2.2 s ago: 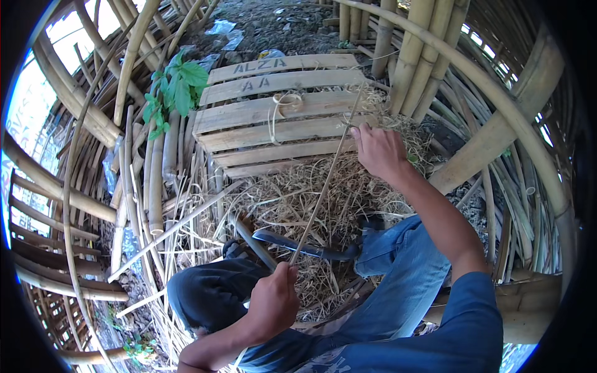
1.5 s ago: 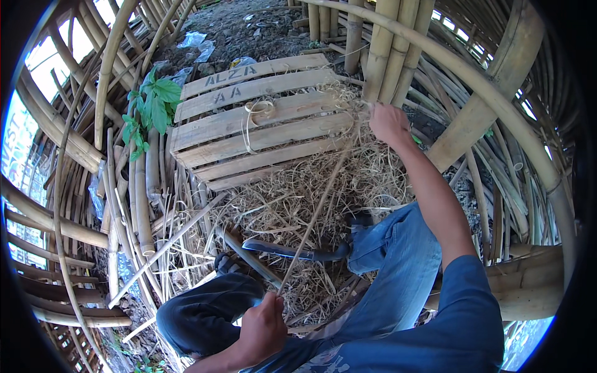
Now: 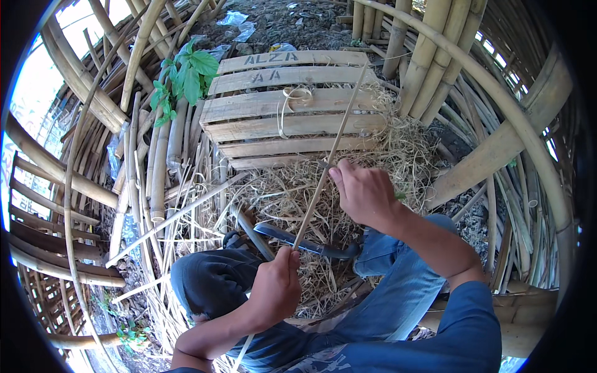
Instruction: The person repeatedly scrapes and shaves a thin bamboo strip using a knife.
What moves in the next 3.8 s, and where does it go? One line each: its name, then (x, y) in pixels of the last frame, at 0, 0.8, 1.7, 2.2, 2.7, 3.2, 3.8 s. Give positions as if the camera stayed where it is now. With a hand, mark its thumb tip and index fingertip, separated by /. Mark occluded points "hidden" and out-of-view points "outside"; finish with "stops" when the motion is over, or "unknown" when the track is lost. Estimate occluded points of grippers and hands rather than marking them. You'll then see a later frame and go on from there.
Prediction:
thin bamboo strip: (311, 209) (307, 212) (313, 225) (308, 221) (307, 224) (306, 227) (308, 232)
small knife with green handle: (328, 168) (339, 149) (416, 99) (360, 136) (367, 136) (354, 153) (365, 135)
left hand: (296, 255)/(293, 266) (290, 260)/(286, 265) (282, 286)/(278, 290) (282, 279)/(280, 282) (277, 282)/(275, 287) (278, 286)/(276, 290) (279, 290)/(277, 292)
right hand: (332, 172)/(343, 175) (344, 151)/(354, 152) (419, 102)/(422, 112) (363, 142)/(368, 146) (372, 135)/(376, 135) (354, 156)/(361, 160) (371, 134)/(375, 136)

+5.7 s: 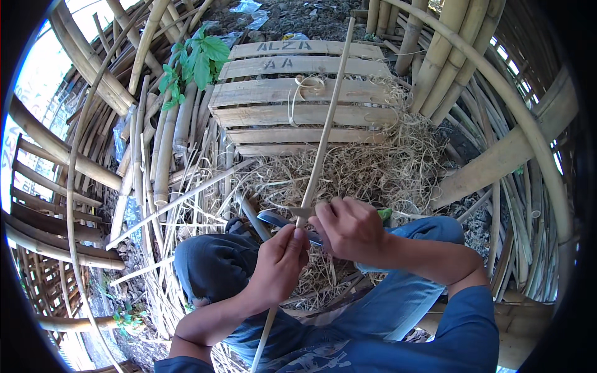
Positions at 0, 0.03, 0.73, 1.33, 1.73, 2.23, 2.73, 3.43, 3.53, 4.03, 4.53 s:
thin bamboo strip: (312, 185) (312, 185) (319, 199) (327, 223) (337, 233) (315, 196) (318, 190) (320, 191) (334, 202) (319, 189) (326, 202)
small knife with green handle: (308, 213) (309, 207) (341, 151) (372, 117) (415, 99) (379, 140) (314, 209) (338, 164) (369, 127) (321, 208) (350, 153)
left hand: (302, 231)/(308, 248) (302, 231)/(308, 249) (307, 242)/(308, 258) (303, 275)/(301, 286) (303, 287)/(297, 293) (299, 237)/(309, 248) (300, 234)/(308, 248) (303, 238)/(311, 254) (307, 246)/(314, 262) (298, 236)/(307, 253) (304, 245)/(311, 264)
right hand: (318, 217)/(327, 212) (318, 213)/(329, 207) (346, 161)/(355, 160) (379, 124)/(384, 124) (413, 106)/(417, 115) (353, 170)/(361, 171) (321, 217)/(328, 203) (343, 172)/(352, 165) (368, 141)/(376, 141) (326, 215)/(331, 203) (351, 163)/(361, 167)

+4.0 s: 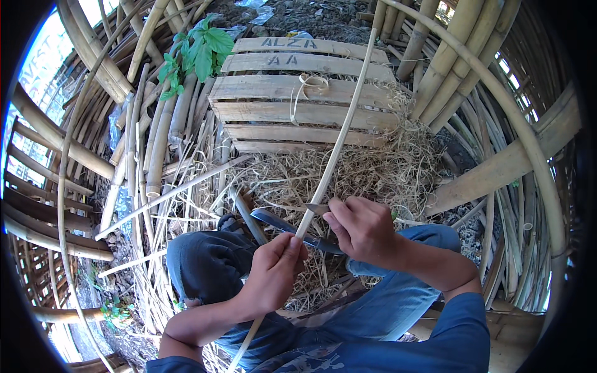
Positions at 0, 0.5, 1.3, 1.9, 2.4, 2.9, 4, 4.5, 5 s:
thin bamboo strip: (321, 190) (326, 204) (320, 206) (323, 203) (331, 212) (340, 226) (322, 201) (338, 195) (330, 191)
small knife with green handle: (322, 210) (353, 156) (327, 194) (344, 168) (368, 138) (393, 117) (425, 107) (376, 127) (328, 211)
left hand: (297, 237)/(305, 255) (303, 247)/(309, 266) (301, 247)/(305, 264) (302, 251)/(303, 263) (306, 262)/(306, 272) (305, 281)/(304, 291) (298, 250)/(302, 266) (317, 237)/(325, 250) (308, 232)/(312, 252)
right hand: (327, 217)/(333, 205) (354, 166)/(363, 170) (335, 201)/(341, 194) (351, 176)/(356, 168) (372, 146)/(377, 144) (400, 124)/(403, 131) (426, 113)/(418, 125) (370, 143)/(366, 162) (332, 212)/(345, 213)

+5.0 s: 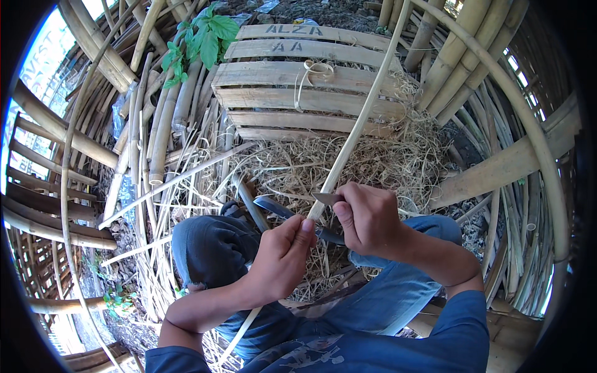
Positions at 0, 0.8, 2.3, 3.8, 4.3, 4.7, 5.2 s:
thin bamboo strip: (332, 179) (328, 184) (329, 188) (327, 189) (327, 191) stops
small knife with green handle: (330, 200) (349, 174) (349, 159) (355, 156) (347, 167) (340, 176) (357, 142)
left hand: (309, 221)/(312, 242) (307, 230)/(307, 250) (307, 232)/(306, 251) (301, 230)/(303, 256) (301, 231)/(300, 257) stops
right hand: (334, 201)/(347, 202) (352, 171)/(362, 181) (352, 160)/(364, 167) (353, 166)/(360, 174) (353, 165)/(360, 176) (353, 169)/(360, 179) (361, 152)/(368, 161)

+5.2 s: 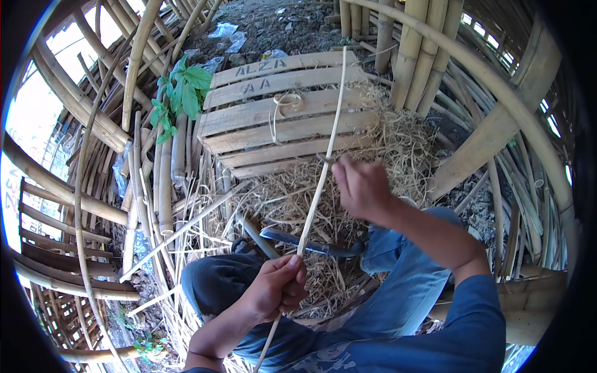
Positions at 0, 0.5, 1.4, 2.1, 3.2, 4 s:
thin bamboo strip: (312, 213) (317, 213) (324, 215) (332, 218) (342, 224) hidden
small knife with green handle: (329, 161) (332, 172) (356, 139) (376, 120) (414, 91) (425, 97)
right hand: (334, 170)/(344, 176) (339, 166)/(347, 171) (366, 133)/(367, 141) (384, 119)/(383, 121) (417, 93)/(415, 101) (424, 100)/(425, 109)

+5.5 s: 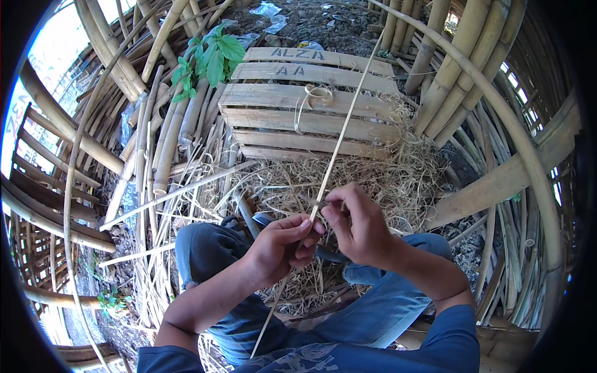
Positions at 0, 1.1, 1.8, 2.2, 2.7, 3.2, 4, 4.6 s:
thin bamboo strip: (323, 188) (317, 184) (318, 185) (321, 187) (314, 186) (329, 201) (330, 207) (330, 211)
small knife with green handle: (321, 204) (305, 228) (320, 206) (334, 180) (321, 198) (311, 236) (321, 220) (354, 177)
left hand: (307, 218)/(320, 227) (306, 227)/(314, 224) (303, 220)/(311, 234) (307, 227)/(316, 243) (299, 219)/(306, 238) (309, 231)/(315, 248) (305, 239)/(304, 263) (302, 245)/(300, 270)
right hand: (328, 208)/(334, 197) (303, 233)/(320, 221) (314, 216)/(341, 207) (340, 180)/(356, 177) (329, 200)/(334, 209) (318, 237)/(325, 248) (339, 223)/(341, 228) (365, 188)/(370, 198)

